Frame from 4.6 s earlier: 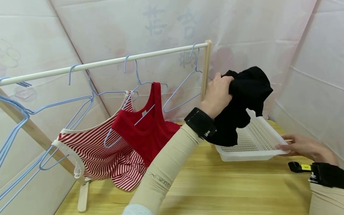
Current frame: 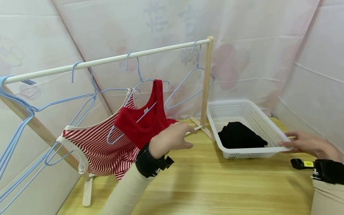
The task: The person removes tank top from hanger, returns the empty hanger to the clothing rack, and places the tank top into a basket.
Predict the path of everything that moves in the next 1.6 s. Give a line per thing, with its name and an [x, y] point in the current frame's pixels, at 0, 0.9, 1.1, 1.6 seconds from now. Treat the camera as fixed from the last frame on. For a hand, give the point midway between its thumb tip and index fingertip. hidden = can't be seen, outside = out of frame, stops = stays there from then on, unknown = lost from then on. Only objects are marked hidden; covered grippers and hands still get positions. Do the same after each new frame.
left hand: [197, 142] [160, 102] [153, 96] [137, 87]

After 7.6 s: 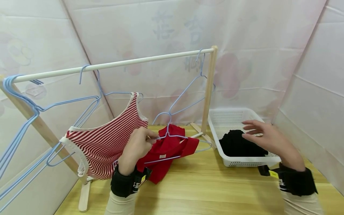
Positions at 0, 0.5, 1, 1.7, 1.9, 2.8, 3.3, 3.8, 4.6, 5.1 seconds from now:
light blue wire hanger: [167, 146] [167, 146] [169, 147] [168, 147] [167, 147] [159, 143] [155, 142] [154, 141] [154, 139] [155, 135]
left hand: [156, 141] [157, 141] [159, 141] [159, 141] [156, 140] [141, 138] [138, 137] [138, 136] [138, 135] [143, 132]
right hand: [246, 130] [212, 137] [197, 143] [196, 145] [198, 144] [207, 139] [209, 138] [210, 139] [208, 139] [199, 144]

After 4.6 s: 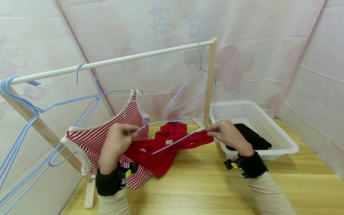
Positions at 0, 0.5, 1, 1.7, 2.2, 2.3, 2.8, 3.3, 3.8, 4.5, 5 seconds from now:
red tank top: [164, 148] [164, 149] [166, 149] [168, 148] [168, 148] [168, 148] [166, 157] stops
light blue wire hanger: [155, 136] [156, 133] [162, 130] [164, 125] [161, 122] [161, 122] [162, 119] [162, 117] [161, 116] [161, 114] [158, 113]
left hand: [138, 133] [143, 130] [152, 129] [152, 125] [151, 125] [151, 124] [155, 120] [155, 117] [154, 114] [154, 111] [150, 109]
right hand: [210, 134] [200, 140] [195, 145] [194, 147] [194, 149] [193, 149] [192, 153] [193, 154] [194, 157] [195, 159] [223, 147]

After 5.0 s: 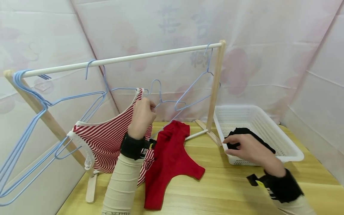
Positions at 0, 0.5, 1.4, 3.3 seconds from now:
light blue wire hanger: [163, 113] [163, 112] [162, 111] [184, 78]
left hand: [155, 109] [156, 107] [154, 105] [176, 69]
right hand: [227, 150] [277, 145] [304, 148] [302, 151]

